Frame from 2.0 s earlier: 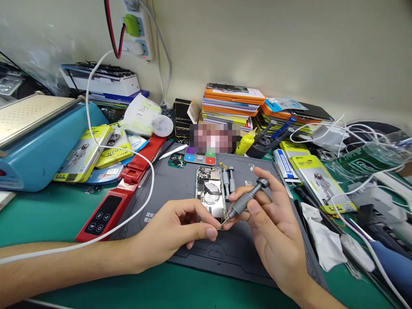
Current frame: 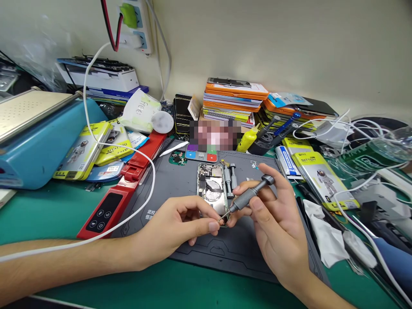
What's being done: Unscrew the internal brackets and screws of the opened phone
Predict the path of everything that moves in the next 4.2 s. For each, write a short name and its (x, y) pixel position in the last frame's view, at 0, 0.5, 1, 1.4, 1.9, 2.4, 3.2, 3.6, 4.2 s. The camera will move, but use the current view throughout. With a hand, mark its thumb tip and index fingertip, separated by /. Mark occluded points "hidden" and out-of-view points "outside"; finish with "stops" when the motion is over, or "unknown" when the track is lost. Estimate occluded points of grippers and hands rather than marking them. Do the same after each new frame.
grey precision screwdriver: (248, 196) (254, 197) (258, 196) (256, 198) (262, 207) (252, 195) (242, 192) (242, 192) (254, 188)
left hand: (223, 225)/(220, 225) (222, 218)/(218, 221) (213, 198)/(206, 222) (221, 214)/(221, 219) (220, 207)/(216, 216) (220, 209)/(217, 217) (219, 209)/(219, 216) (221, 210)/(219, 217) (221, 209)/(226, 219)
right hand: (255, 193)/(261, 167) (260, 198)/(272, 171) (259, 195)/(275, 168) (252, 201)/(274, 171) (248, 210)/(282, 184) (252, 195)/(265, 169) (244, 190)/(249, 167) (244, 191)/(248, 168) (258, 185)/(260, 164)

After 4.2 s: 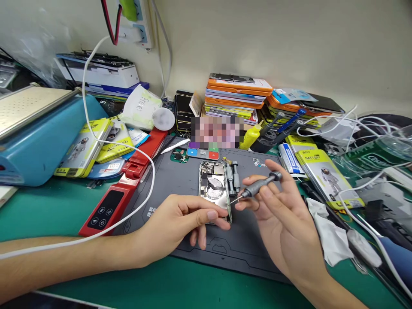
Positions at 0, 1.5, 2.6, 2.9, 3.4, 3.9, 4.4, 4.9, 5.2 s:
grey precision screwdriver: (257, 186) (247, 198) (239, 207) (240, 205) (237, 203) (241, 202) (257, 197) (250, 202) (249, 201)
left hand: (223, 207)/(229, 217) (212, 250)/(216, 244) (223, 212)/(216, 236) (221, 209)/(200, 233) (213, 193)/(199, 214) (226, 220)/(216, 228) (229, 233)/(227, 236) (227, 234)/(226, 240) (227, 237)/(225, 241)
right hand: (262, 183)/(264, 162) (242, 203)/(242, 181) (250, 209)/(235, 189) (251, 203)/(235, 187) (245, 200)/(234, 185) (234, 205)/(234, 183) (260, 191)/(269, 168) (254, 199)/(260, 171) (254, 197)/(259, 170)

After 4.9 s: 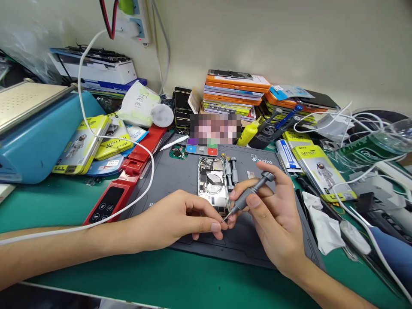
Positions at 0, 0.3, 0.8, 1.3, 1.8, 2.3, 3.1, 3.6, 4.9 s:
grey precision screwdriver: (248, 195) (247, 194) (248, 194) (246, 195) (243, 194) (240, 195) (239, 195) (244, 193) (235, 199)
left hand: (226, 226)/(225, 232) (226, 229)/(224, 233) (227, 227)/(227, 233) (230, 233)/(228, 238) (230, 235)/(229, 238) (230, 236)/(231, 236) (231, 239)/(230, 238) (231, 242)/(231, 234) (215, 260)/(218, 260)
right hand: (252, 191)/(258, 165) (252, 190)/(257, 164) (252, 192)/(257, 165) (249, 193)/(254, 166) (245, 190)/(247, 166) (244, 188)/(244, 164) (243, 187)/(241, 163) (249, 187)/(247, 160) (230, 208)/(234, 181)

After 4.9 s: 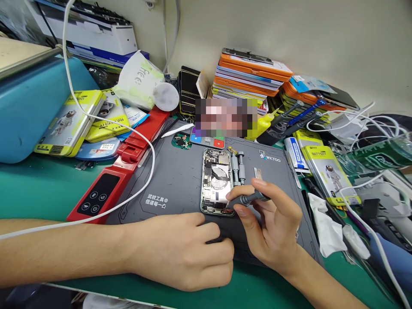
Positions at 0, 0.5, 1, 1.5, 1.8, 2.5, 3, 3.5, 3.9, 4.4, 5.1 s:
grey precision screwdriver: (248, 199) (246, 200) (244, 204) (244, 205) (243, 208) (242, 206) (236, 208) stops
right hand: (239, 207)/(253, 181) (234, 208)/(253, 182) (252, 210)/(260, 188) (255, 213)/(256, 189) (257, 212)/(256, 191) (255, 209)/(249, 187) (245, 211)/(239, 193) (245, 211)/(237, 194) (245, 210)/(236, 192) (237, 213)/(233, 198) (241, 214)/(232, 201)

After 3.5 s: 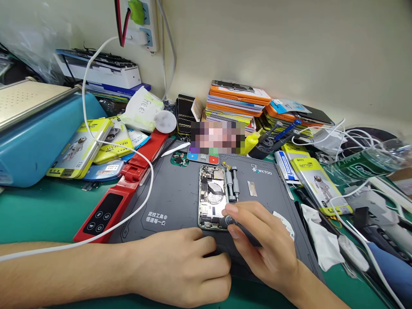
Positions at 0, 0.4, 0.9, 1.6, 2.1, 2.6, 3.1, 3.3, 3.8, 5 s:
grey precision screwdriver: (227, 221) (227, 221) (226, 222) (226, 223) (226, 223) (227, 223) (227, 222) (227, 221) (230, 221) (259, 209)
left hand: (218, 276)/(223, 273) (218, 276)/(222, 273) (218, 276)/(222, 273) (215, 284)/(221, 281) (217, 282)/(220, 280) (218, 279)/(218, 280) (217, 278)/(217, 280) (218, 278)/(216, 280) (219, 268)/(202, 271) (217, 262)/(216, 257)
right hand: (237, 224)/(225, 207) (236, 223)/(224, 205) (230, 225)/(222, 211) (233, 227)/(221, 213) (234, 226)/(220, 212) (229, 224)/(222, 213) (231, 224)/(223, 210) (239, 231)/(224, 208) (241, 230)/(231, 205) (256, 216)/(278, 192)

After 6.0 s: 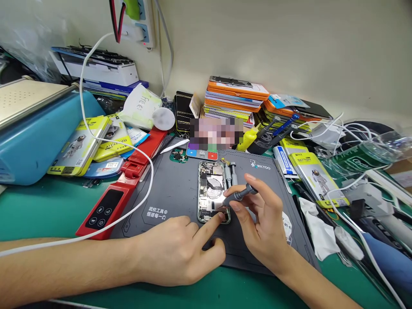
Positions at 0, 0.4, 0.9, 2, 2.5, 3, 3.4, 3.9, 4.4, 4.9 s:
grey precision screwdriver: (238, 196) (236, 196) (228, 199) (225, 201) (226, 202) (228, 199) (252, 198) (242, 212) (256, 208) (247, 196)
left hand: (209, 249)/(213, 244) (210, 249)/(213, 242) (211, 248)/(212, 240) (213, 248)/(215, 238) (212, 246)/(213, 237) (212, 244)/(214, 234) (215, 237)/(211, 237) (219, 232)/(213, 234) (214, 237)/(210, 239) (211, 241)/(204, 242)
right hand: (235, 203)/(246, 176) (232, 203)/(244, 175) (227, 208)/(235, 181) (223, 209)/(223, 186) (230, 212)/(231, 185) (229, 210)/(233, 182) (258, 200)/(263, 171) (246, 221)/(246, 190) (251, 216)/(265, 187) (241, 204)/(249, 174)

